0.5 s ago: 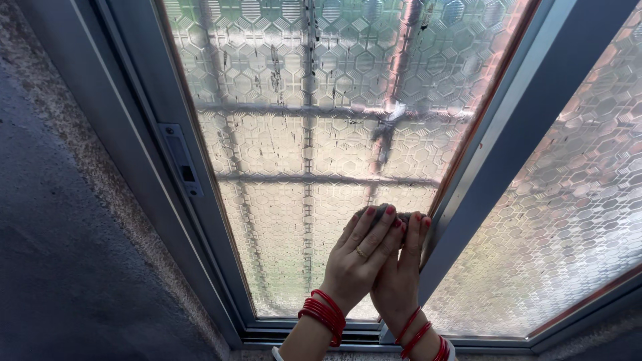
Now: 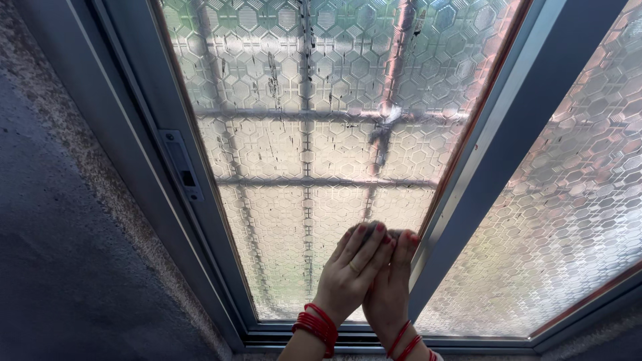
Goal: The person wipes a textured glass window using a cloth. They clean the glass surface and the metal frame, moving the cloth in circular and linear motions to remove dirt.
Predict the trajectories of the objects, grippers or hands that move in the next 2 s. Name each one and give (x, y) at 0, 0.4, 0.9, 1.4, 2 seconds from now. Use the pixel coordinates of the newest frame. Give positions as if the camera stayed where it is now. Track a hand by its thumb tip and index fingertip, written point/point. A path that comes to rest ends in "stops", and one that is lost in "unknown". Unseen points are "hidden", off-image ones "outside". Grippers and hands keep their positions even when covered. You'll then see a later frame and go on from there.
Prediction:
dark grey cloth: (387, 238) (380, 211) (364, 265) (361, 280) (350, 256)
left hand: (379, 260)/(390, 238) (367, 236)/(381, 213) (349, 285)/(364, 265) (348, 299)/(362, 278) (335, 275)/(347, 252)
right hand: (372, 259)/(403, 234) (372, 238)/(388, 213) (350, 291)/(370, 267) (351, 304)/(367, 281) (340, 283)/(355, 255)

